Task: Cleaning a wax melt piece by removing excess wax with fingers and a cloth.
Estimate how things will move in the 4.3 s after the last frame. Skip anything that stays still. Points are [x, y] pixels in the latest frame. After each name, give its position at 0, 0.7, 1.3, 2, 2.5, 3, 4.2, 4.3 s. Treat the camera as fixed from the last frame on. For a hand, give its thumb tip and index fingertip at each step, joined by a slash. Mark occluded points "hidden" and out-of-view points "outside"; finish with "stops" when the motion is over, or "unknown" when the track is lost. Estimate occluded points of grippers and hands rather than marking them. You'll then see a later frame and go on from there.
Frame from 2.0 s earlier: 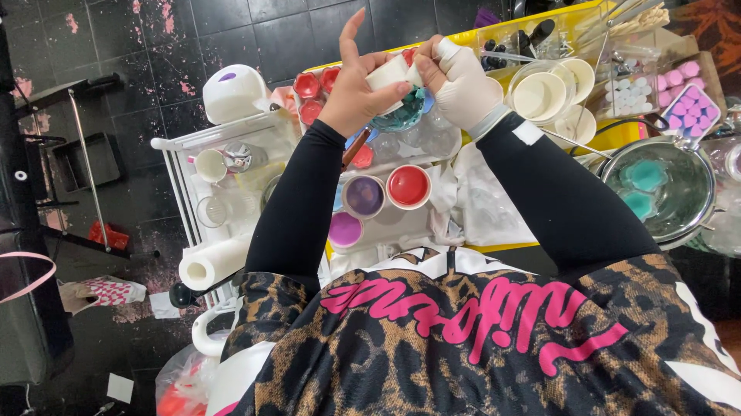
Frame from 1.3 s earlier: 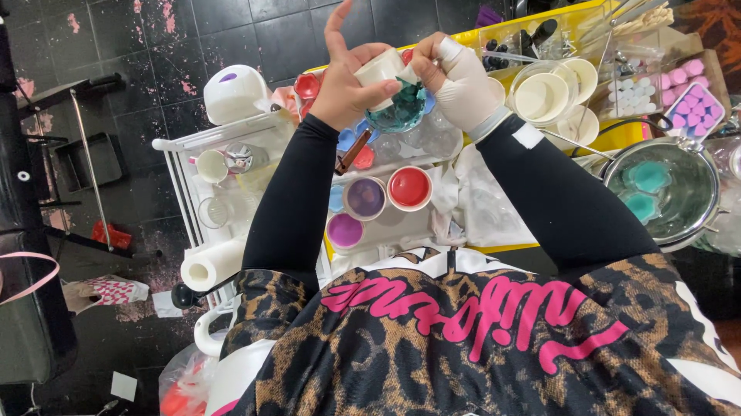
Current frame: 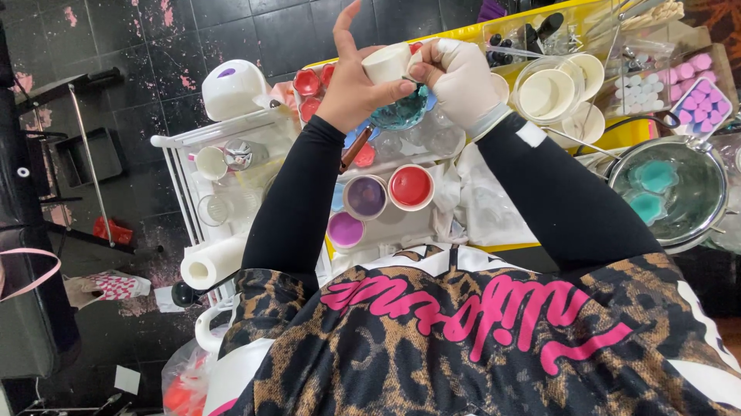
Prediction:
white paper cup with teal wax: [388, 67] [388, 74] [382, 77] [383, 70] [387, 75] [389, 81] [379, 87] [380, 88]
left hand: [411, 87]/[355, 6] [406, 106]/[361, 8] [396, 103]/[348, 13] [408, 93]/[350, 12] [402, 112]/[373, 18] [396, 117]/[388, 22] [384, 123]/[387, 26] [385, 125]/[387, 28]
right hand: [413, 66]/[416, 71] [420, 49]/[415, 59] [426, 44]/[425, 54] [419, 58]/[425, 61] [424, 51]/[424, 60] [417, 53]/[415, 66] [419, 25]/[418, 35] [414, 26]/[416, 36]

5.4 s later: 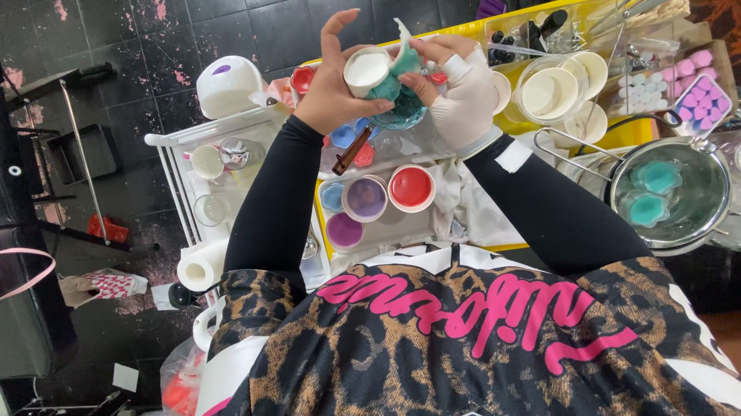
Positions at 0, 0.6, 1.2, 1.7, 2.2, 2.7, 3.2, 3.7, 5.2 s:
white paper cup with teal wax: [372, 74] [368, 72] [364, 72] [366, 71] [382, 70] [379, 74] [381, 82] [376, 58] [385, 68]
left hand: [389, 108]/[352, 16] [384, 100]/[344, 9] [381, 95]/[334, 13] [381, 97]/[334, 10] [407, 90]/[342, 9] [400, 103]/[348, 6] [396, 120]/[363, 16] [395, 74]/[342, 9] [400, 90]/[356, 11]
right hand: [402, 80]/[415, 45] [410, 74]/[416, 68] [400, 115]/[410, 94] [409, 72]/[403, 56] [418, 62]/[425, 68] [424, 52]/[423, 51] [421, 42]/[419, 52] [430, 42]/[429, 45] [446, 29]/[436, 29]

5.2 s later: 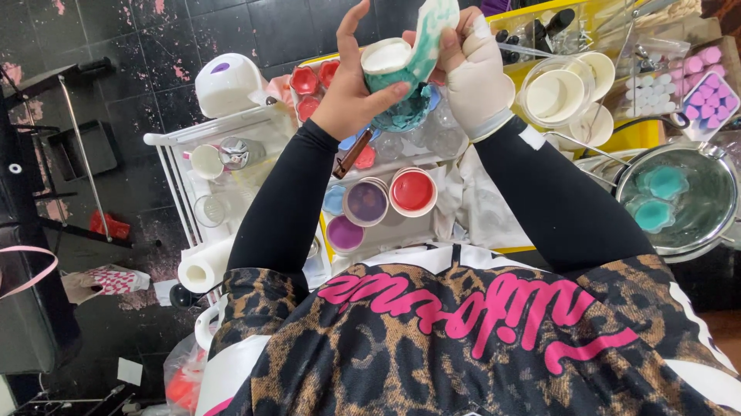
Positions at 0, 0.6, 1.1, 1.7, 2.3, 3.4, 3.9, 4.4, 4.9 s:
white paper cup with teal wax: [389, 67] [393, 76] [393, 82] [394, 84] [383, 77] [384, 79] [388, 86] stops
left hand: [404, 89]/[360, 10] [411, 107]/[371, 17] [408, 116]/[374, 25] [407, 123]/[375, 28] [401, 105]/[375, 54] [409, 106]/[394, 43] [410, 115]/[400, 57] [406, 119]/[398, 62] [404, 120]/[398, 62]
right hand: [451, 29]/[441, 28] [437, 27]/[436, 33] [430, 26]/[427, 39] [424, 28]/[424, 42] [412, 86]/[411, 37] [408, 86]/[423, 79] [416, 90]/[417, 84] [418, 82]/[424, 77] [417, 75]/[419, 71]

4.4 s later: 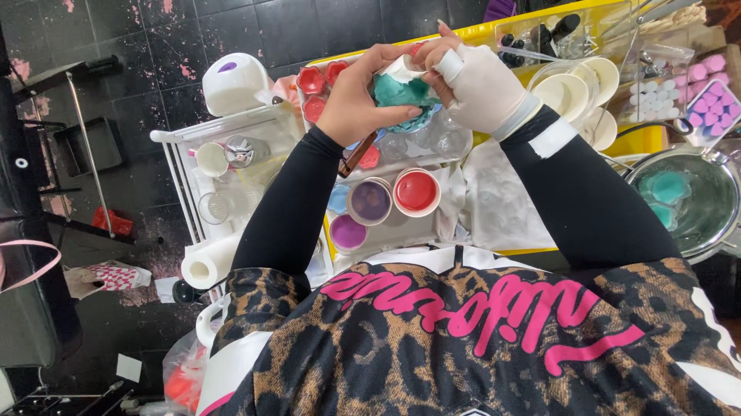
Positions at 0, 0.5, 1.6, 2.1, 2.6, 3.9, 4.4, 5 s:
white paper cup with teal wax: [398, 83] [399, 83] [385, 64] [378, 62] [375, 62] [401, 82] [410, 93] [407, 93]
left hand: [414, 114]/[408, 56] [412, 115]/[408, 57] [405, 80]/[378, 37] [392, 71]/[371, 44] [388, 70]/[368, 44] [427, 115]/[395, 54] [374, 95]/[395, 77] [381, 83]/[381, 83]
right hand: [427, 78]/[433, 72] [426, 70]/[428, 66] [457, 79]/[471, 87] [423, 114]/[444, 125] [436, 119]/[437, 112] [402, 92]/[402, 38] [411, 94]/[391, 59] [409, 105]/[389, 55]

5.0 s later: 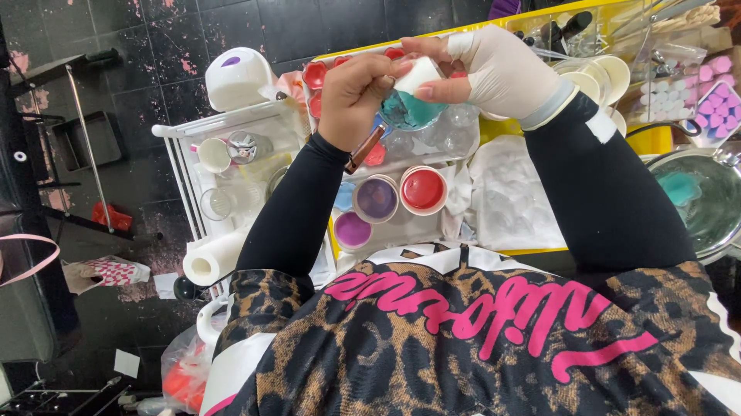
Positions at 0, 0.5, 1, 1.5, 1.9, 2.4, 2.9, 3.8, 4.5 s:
left hand: [392, 77]/[392, 77] [396, 70]/[401, 75] [386, 61]/[402, 56] [442, 115]/[410, 53] [432, 103]/[403, 59] [420, 95]/[396, 59] [427, 95]/[398, 57] [439, 107]/[400, 62] [429, 111]/[403, 64]
right hand: [421, 98]/[402, 48] [424, 121]/[401, 64] [423, 115]/[403, 52] [436, 86]/[441, 44] [437, 99]/[434, 89] [426, 91]/[420, 78] [428, 89]/[423, 78] [436, 97]/[431, 81] [435, 96]/[430, 83]

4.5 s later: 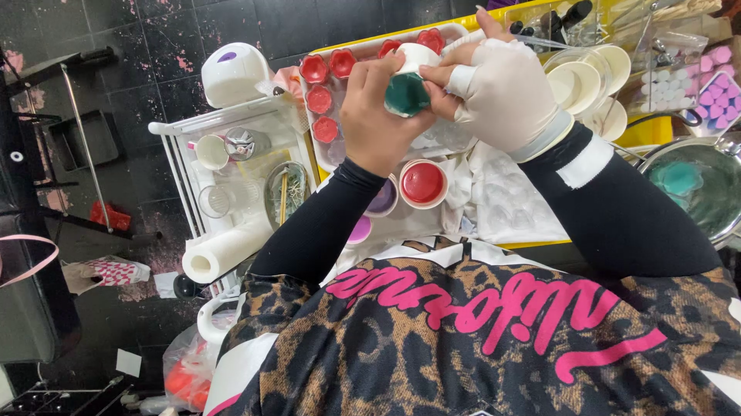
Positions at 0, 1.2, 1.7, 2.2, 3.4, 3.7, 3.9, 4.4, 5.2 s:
white paper cup with teal wax: [410, 82] [414, 83] [433, 87] [425, 74] [422, 72] [424, 72] [426, 65] [431, 68] [435, 65]
left hand: [428, 106]/[400, 59] [433, 106]/[406, 59] [447, 113]/[428, 62] [448, 91]/[424, 47] [438, 91]/[416, 48] [435, 95]/[421, 51] [437, 89]/[423, 42] [418, 57]/[428, 28] [427, 73]/[424, 36]
right hand: [434, 91]/[429, 78] [427, 83]/[434, 65] [464, 92]/[459, 79] [457, 80]/[455, 71] [443, 56]/[440, 51] [444, 49]/[445, 53] [445, 41]/[448, 49] [449, 41]/[451, 42] [426, 79]/[447, 16]

